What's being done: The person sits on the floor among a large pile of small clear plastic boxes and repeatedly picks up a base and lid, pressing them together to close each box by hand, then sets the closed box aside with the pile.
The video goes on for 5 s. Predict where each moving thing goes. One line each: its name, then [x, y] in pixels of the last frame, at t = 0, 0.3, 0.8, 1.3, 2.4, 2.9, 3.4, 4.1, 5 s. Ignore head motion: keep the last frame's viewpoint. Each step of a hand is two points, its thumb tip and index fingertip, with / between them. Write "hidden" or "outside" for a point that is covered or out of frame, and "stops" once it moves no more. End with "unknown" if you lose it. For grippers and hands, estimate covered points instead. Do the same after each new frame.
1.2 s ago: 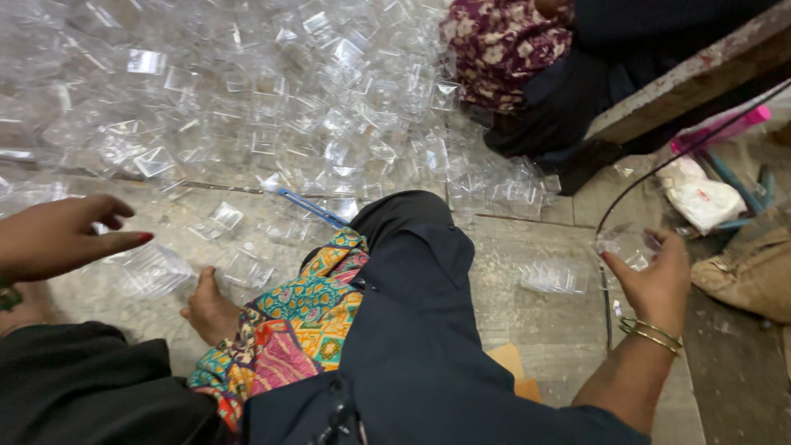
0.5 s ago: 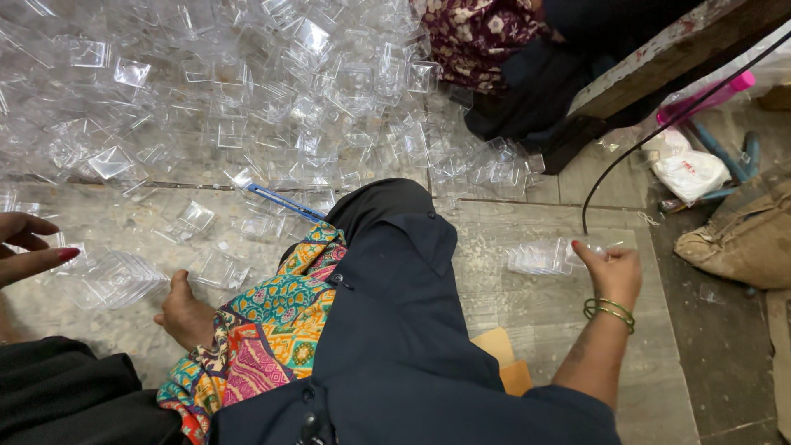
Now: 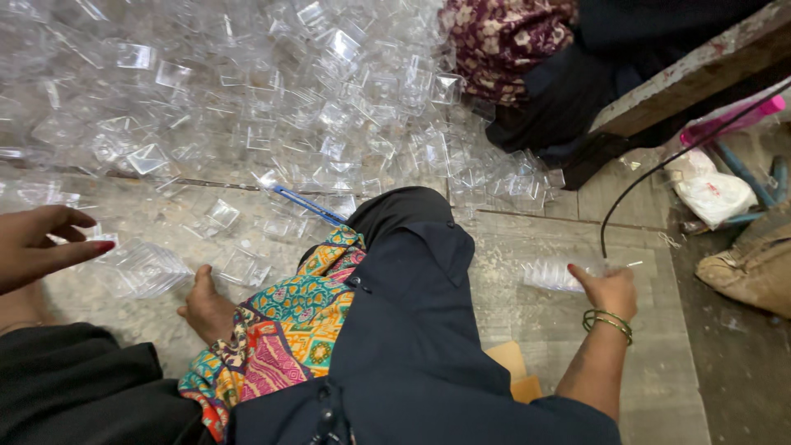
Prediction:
clear plastic box base: hidden hidden hidden hidden [130, 187] [133, 192] [137, 195] [151, 206] [64, 172]
left hand: [110, 247]/[83, 222] [120, 248]/[97, 227] [145, 261]/[122, 237] [154, 273]/[140, 244] [145, 223]/[81, 179] [125, 233]/[103, 219] [139, 237]/[74, 233] [132, 244]/[128, 228] [70, 154]/[73, 147]
right hand: [568, 264]/[611, 272] [567, 248]/[631, 246] [295, 174]/[298, 126] [208, 148]/[173, 111] [137, 205]/[103, 141] [158, 198]/[132, 145] [155, 199]/[131, 158] [175, 224]/[135, 164] [142, 188]/[131, 148]

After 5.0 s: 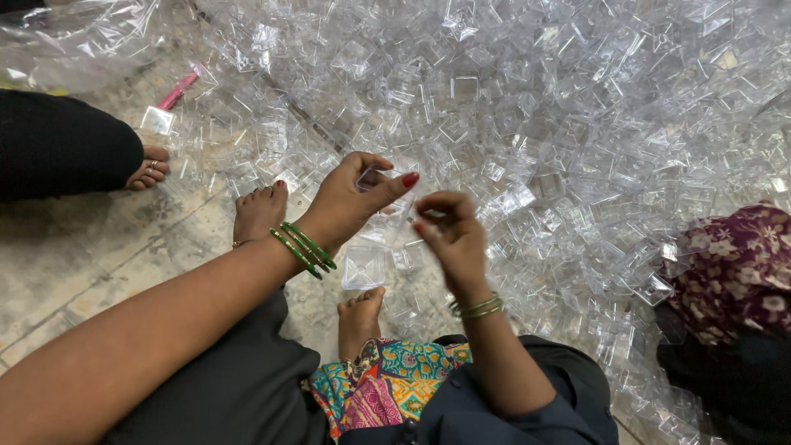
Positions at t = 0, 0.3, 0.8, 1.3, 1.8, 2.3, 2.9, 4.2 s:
clear plastic box base: [381, 188] [381, 189] [396, 195] [406, 198] [416, 210] [416, 225] [412, 206] [389, 198]
clear plastic box lid: [405, 222] [398, 218] [413, 215] [418, 206] [419, 211] [418, 226] [419, 209] [394, 205]
left hand: [406, 188]/[389, 171] [407, 182]/[380, 167] [424, 229]/[392, 180] [432, 225]/[398, 175] [427, 242]/[404, 174] [418, 254]/[419, 193] [417, 237]/[404, 174] [400, 215]/[376, 174]
right hand: [411, 227]/[425, 197] [397, 228]/[394, 219] [406, 228]/[403, 213] [423, 209]/[425, 198] [426, 202]/[419, 202] [421, 208]/[419, 213] [450, 216]/[441, 196] [396, 238]/[402, 215]

